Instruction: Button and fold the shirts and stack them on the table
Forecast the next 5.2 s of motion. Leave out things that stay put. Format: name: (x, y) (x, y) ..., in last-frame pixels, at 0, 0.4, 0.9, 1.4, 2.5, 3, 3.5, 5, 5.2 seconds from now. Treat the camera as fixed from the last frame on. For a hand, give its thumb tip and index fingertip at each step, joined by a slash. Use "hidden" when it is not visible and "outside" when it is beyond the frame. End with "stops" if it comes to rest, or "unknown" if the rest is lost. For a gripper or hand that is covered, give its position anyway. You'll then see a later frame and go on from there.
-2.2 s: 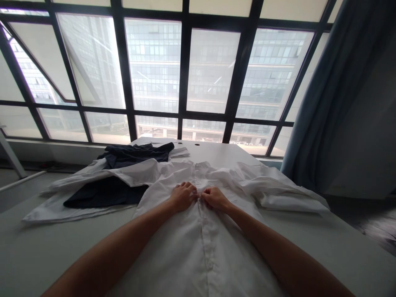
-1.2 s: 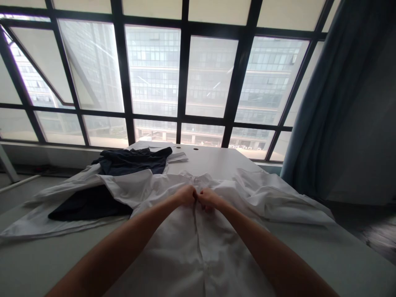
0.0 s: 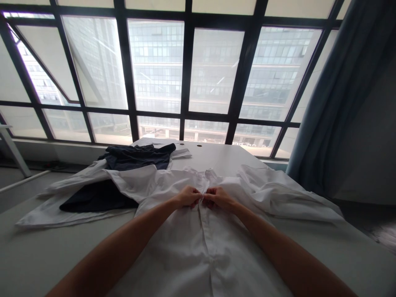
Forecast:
white button-up shirt: (203, 229) (203, 231) (203, 230) (204, 230) (203, 231) (202, 223) (202, 224) (203, 225) (202, 220)
left hand: (207, 196)/(199, 202) (202, 197)/(199, 201) (205, 193)/(199, 200) (206, 194)/(199, 200) (200, 202)/(201, 194) (196, 183)/(200, 179) (201, 183)/(201, 182) (201, 183)/(201, 184) (189, 176)/(188, 177)
right hand: (203, 196)/(204, 200) (203, 198)/(204, 199) (201, 196)/(202, 199) (201, 195)/(204, 199) (203, 199)/(203, 199) (203, 182)/(202, 181) (205, 185)/(204, 186) (205, 183)/(206, 183) (212, 181)/(210, 178)

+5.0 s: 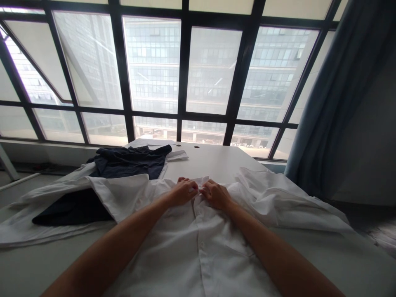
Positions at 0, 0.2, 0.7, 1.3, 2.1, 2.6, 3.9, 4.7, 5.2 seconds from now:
white button-up shirt: (199, 237) (197, 230) (196, 220) (188, 227) (186, 225) (188, 247) (195, 269) (200, 244) (198, 244)
left hand: (197, 189)/(197, 190) (184, 181)/(183, 182) (184, 167)/(182, 164) (165, 186)/(166, 178) (134, 170)/(126, 170) (107, 156)/(98, 163) (143, 214)/(154, 212) (174, 175)/(177, 169) (174, 187)/(169, 176)
right hand: (201, 189)/(203, 189) (208, 186)/(207, 183) (207, 175)/(210, 172) (199, 197)/(202, 188) (203, 187)/(207, 185) (225, 213)/(229, 213) (237, 292)/outside (244, 289)/(246, 289) (242, 277)/(243, 253)

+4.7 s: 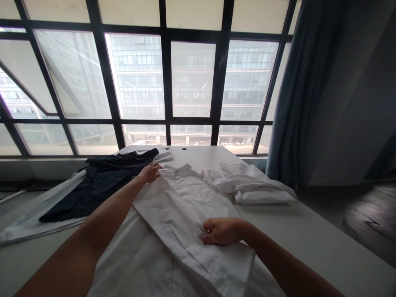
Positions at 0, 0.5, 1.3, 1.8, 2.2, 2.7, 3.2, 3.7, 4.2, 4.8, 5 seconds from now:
white button-up shirt: (179, 224) (179, 226) (176, 222) (177, 226) (180, 227) (172, 226) (177, 225) (177, 233) (174, 232) (170, 231) (171, 225)
left hand: (159, 174)/(162, 169) (160, 184)/(157, 176) (155, 197)/(154, 189) (146, 199)/(146, 191) (146, 199)/(146, 192) (145, 196)/(147, 191) (168, 255)/(188, 221) (177, 203)/(180, 204) (138, 213)/(145, 191) (105, 268)/(132, 231) (119, 266)/(138, 231)
right hand: (204, 243)/(207, 245) (202, 235)/(208, 223) (173, 265)/(169, 228) (213, 191)/(212, 188) (256, 187)/(254, 183) (190, 226)/(186, 218) (197, 212)/(195, 214) (204, 196)/(204, 199) (203, 197)/(203, 197) (197, 198)/(201, 206) (187, 184)/(184, 184)

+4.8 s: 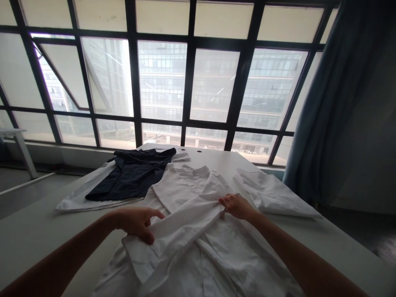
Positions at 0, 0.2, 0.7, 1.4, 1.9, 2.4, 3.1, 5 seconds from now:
white button-up shirt: (193, 224) (193, 219) (194, 214) (193, 208) (194, 210) (193, 209) (194, 215) (211, 226)
left hand: (150, 243)/(163, 218) (159, 244)/(168, 220) (165, 222)/(172, 212) (165, 230)/(172, 216) (160, 245)/(168, 218) (165, 234)/(170, 212) (182, 209)/(187, 204) (174, 212)/(169, 215)
right hand: (219, 198)/(222, 207) (209, 184)/(205, 184) (217, 176)/(215, 175) (219, 173)/(217, 174) (209, 178)/(213, 175) (213, 172)/(216, 171) unknown

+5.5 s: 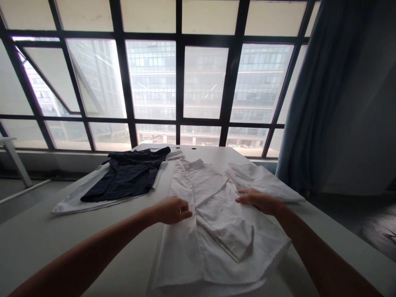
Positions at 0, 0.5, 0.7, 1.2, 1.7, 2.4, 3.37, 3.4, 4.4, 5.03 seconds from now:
white button-up shirt: (209, 214) (200, 215) (199, 215) (191, 213) (190, 212) (184, 206) (185, 198) (185, 198) (188, 202) (187, 205)
left hand: (192, 217)/(187, 220) (182, 262)/(196, 224) (182, 266)/(197, 227) (180, 268)/(198, 226) (181, 235)/(187, 211) (200, 191)/(201, 184) (200, 170)/(200, 166) (198, 171)/(198, 167) (173, 185)/(176, 181) (154, 252)/(177, 230)

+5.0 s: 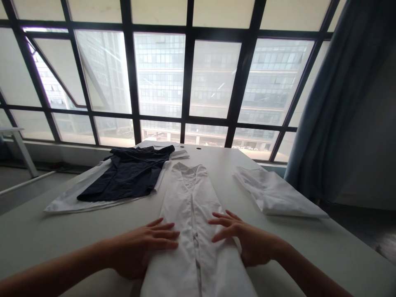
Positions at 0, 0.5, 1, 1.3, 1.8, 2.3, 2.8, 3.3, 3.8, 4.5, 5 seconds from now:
white button-up shirt: (193, 216) (188, 202) (189, 208) (189, 212) (189, 205) (189, 202) (188, 201) (189, 203) (190, 204) (189, 206) (186, 208)
left hand: (151, 273)/(180, 246) (170, 181)/(171, 193) (176, 185)/(173, 186) (169, 193)/(162, 190) (164, 219)/(163, 210) (165, 227)/(166, 205) (166, 224)/(170, 201) (166, 237)/(175, 206) (168, 223)/(172, 209) (170, 220)/(166, 225) (178, 258)/(189, 230)
right hand: (233, 274)/(212, 242) (211, 187)/(212, 203) (212, 194)/(214, 200) (215, 210)/(221, 207) (218, 212)/(222, 196) (218, 216)/(220, 201) (218, 210)/(220, 201) (218, 219)/(218, 203) (218, 216)/(221, 203) (219, 212)/(220, 199) (201, 232)/(202, 214)

